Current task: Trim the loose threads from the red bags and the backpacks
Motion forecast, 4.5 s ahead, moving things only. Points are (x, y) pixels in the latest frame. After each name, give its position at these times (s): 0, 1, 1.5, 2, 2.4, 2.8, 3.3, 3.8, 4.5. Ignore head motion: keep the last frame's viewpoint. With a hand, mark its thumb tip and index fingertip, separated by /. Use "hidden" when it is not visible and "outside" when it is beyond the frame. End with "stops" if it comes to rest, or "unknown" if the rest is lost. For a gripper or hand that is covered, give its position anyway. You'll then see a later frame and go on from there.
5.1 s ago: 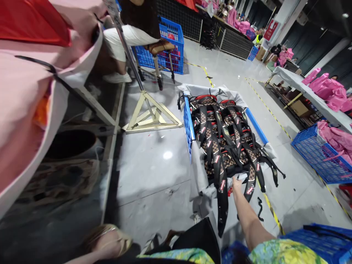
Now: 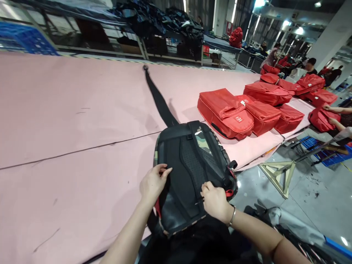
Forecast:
black and camouflage backpack: (190, 172) (187, 188) (183, 192) (184, 188) (187, 191) (189, 187) stops
red and black thread snips: (200, 199) (234, 201) (166, 187) (167, 187) (169, 224) (175, 239) (232, 197) (219, 209) (196, 219)
right hand: (204, 194)/(200, 189) (236, 203)/(238, 209) (164, 194)/(170, 185) (165, 189)/(167, 187) (159, 232)/(163, 220) (178, 239)/(171, 239) (227, 204)/(231, 195) (212, 214)/(214, 211) (187, 223)/(189, 219)

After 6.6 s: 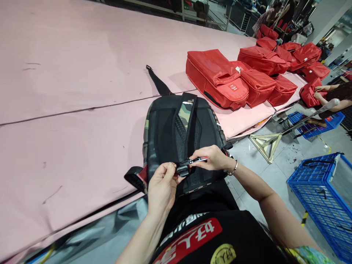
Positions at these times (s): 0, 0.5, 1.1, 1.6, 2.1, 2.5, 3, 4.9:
red and black thread snips: (197, 160) (195, 155) (193, 150) (196, 162) (195, 163) (199, 162) (208, 163) hidden

